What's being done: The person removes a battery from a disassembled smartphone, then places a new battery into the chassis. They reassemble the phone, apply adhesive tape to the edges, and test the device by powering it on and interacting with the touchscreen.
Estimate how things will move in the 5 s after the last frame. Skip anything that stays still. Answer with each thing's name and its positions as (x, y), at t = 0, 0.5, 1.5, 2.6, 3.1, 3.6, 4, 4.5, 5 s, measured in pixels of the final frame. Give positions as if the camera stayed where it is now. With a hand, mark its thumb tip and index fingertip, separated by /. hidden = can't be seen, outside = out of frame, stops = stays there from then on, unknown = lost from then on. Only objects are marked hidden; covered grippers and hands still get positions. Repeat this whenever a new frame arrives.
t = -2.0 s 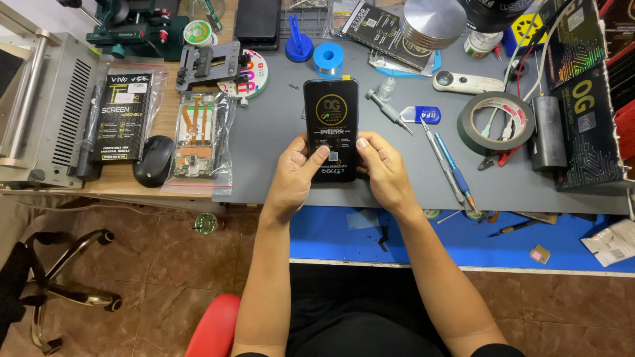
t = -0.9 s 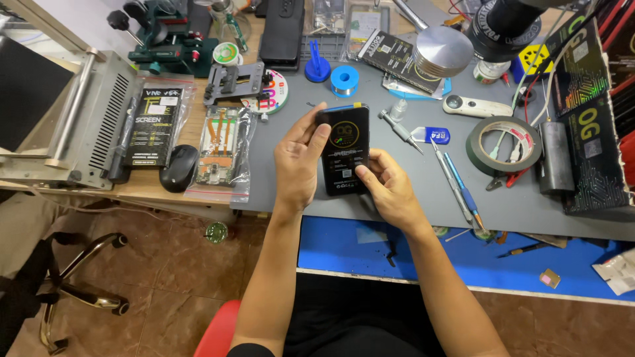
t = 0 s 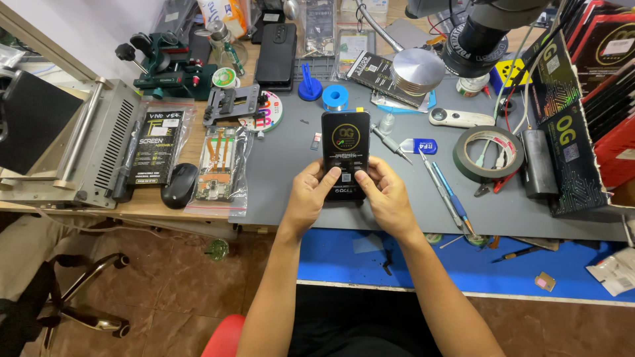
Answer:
left hand: (343, 168)/(346, 156) (340, 170)/(343, 158) (330, 165)/(342, 156) (321, 162)/(338, 153) stops

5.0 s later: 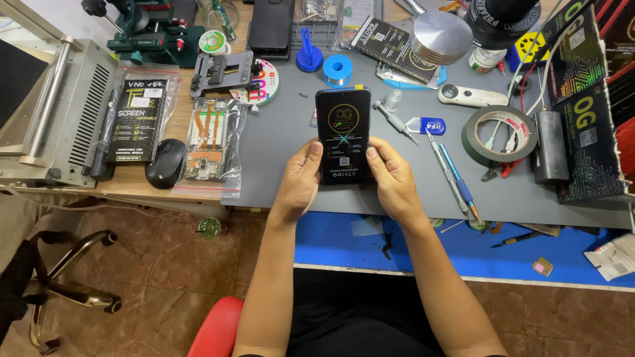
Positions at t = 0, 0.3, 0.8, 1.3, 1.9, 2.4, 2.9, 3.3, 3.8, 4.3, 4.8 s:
black smartphone with printed screen film: (343, 137) (331, 132) (326, 131) (324, 131) (326, 132) (328, 134) stops
blue-handled craft knife: (458, 181) (458, 181) (458, 181) (513, 143) (470, 163) stops
slim silver metal tool: (447, 175) (447, 175) (447, 175) (516, 137) hidden hidden (458, 171) stops
small silver precision screwdriver: (396, 122) (396, 122) (396, 122) (396, 122) (404, 120) (451, 112) (444, 121) stops
left hand: (321, 140)/(338, 130) (305, 139)/(324, 129) (300, 139)/(320, 135) (297, 141)/(315, 140) (301, 139)/(320, 135) (303, 141)/(322, 135) (309, 138)/(327, 130) (308, 139)/(325, 132) (307, 138)/(325, 130) (308, 137)/(327, 129) (307, 139)/(328, 138)
right hand: (374, 148)/(358, 136) (374, 150)/(359, 135) (443, 181)/(469, 162) (505, 154)/(513, 153) (395, 138)/(409, 120) (436, 138)/(440, 135) (349, 162)/(359, 126) (335, 181)/(336, 155) (353, 156)/(383, 106) (331, 149)/(335, 104) (351, 122)/(361, 88)

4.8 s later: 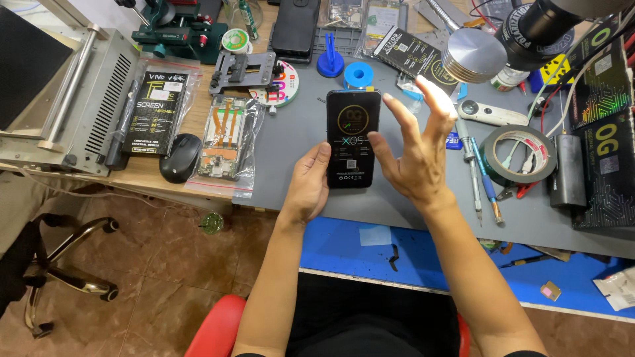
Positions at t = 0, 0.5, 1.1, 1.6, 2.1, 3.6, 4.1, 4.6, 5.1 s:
right hand: (374, 131)/(387, 97) (365, 160)/(367, 151) (388, 152)/(383, 137) (392, 150)/(386, 132) (390, 150)/(386, 133) (367, 159)/(367, 125) (369, 156)/(391, 108) (368, 158)/(384, 112) (368, 159)/(380, 114)

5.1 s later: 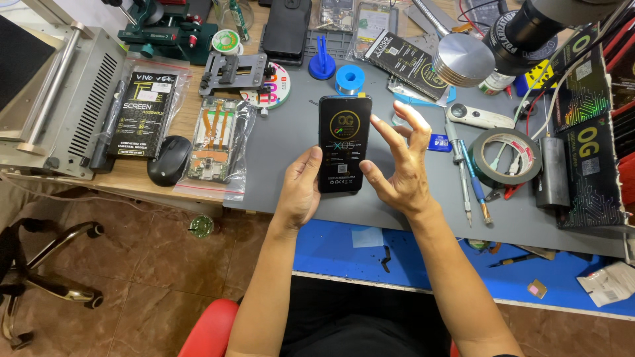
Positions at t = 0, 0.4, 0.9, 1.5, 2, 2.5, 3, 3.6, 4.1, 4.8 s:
left hand: (320, 147)/(339, 140) (319, 149)/(337, 142) (319, 147)/(339, 141) (314, 147)/(337, 143) (311, 146)/(336, 140) stops
right hand: (360, 162)/(373, 118) (361, 163)/(371, 120) (361, 164)/(372, 121) (357, 173)/(349, 151) (366, 155)/(384, 110) (393, 138)/(375, 126) (385, 139)/(370, 139) (382, 145)/(366, 145) (380, 148)/(366, 142) (379, 153)/(381, 119)

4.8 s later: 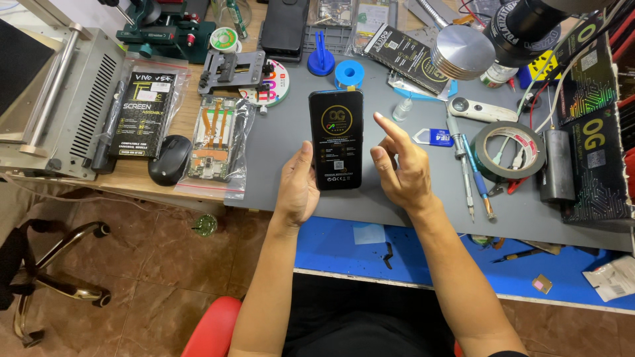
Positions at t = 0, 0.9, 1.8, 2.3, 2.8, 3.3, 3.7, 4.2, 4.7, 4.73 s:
left hand: (308, 140)/(330, 139) (307, 141)/(332, 138) (307, 141)/(332, 137) (307, 142)/(331, 136) (308, 142)/(332, 136) (308, 141)/(333, 139) (308, 140)/(333, 141) (339, 158)/(335, 137) stops
right hand: (379, 148)/(379, 114) (377, 146)/(369, 122) (377, 147)/(370, 124) (378, 147)/(369, 125) (376, 146)/(362, 133) (367, 160)/(352, 150) (359, 165)/(350, 145) (389, 135)/(382, 117) (381, 94)/(372, 82) (379, 94)/(371, 84)

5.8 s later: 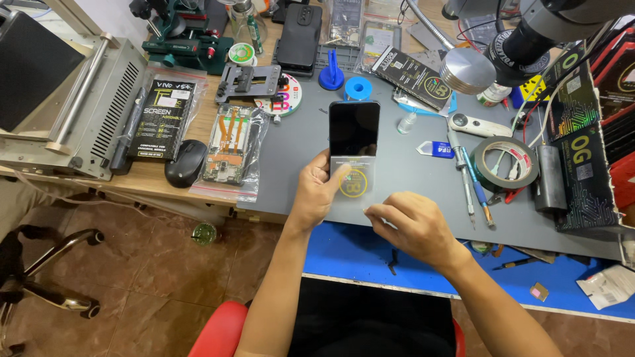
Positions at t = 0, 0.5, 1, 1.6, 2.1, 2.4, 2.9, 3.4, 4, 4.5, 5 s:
left hand: (349, 167)/(347, 148) (347, 165)/(345, 144) (348, 165)/(343, 142) (337, 153)/(345, 143) (311, 149)/(342, 142) (311, 149)/(342, 142) (319, 152)/(338, 145) stops
right hand: (375, 209)/(371, 212) (372, 224)/(374, 224) (401, 179)/(408, 164) (365, 156)/(381, 121) (353, 189)/(375, 138) (354, 185)/(371, 140) (355, 185)/(362, 146) (355, 187)/(362, 146) (352, 188)/(364, 148) (352, 189)/(363, 148) (343, 198)/(367, 136)

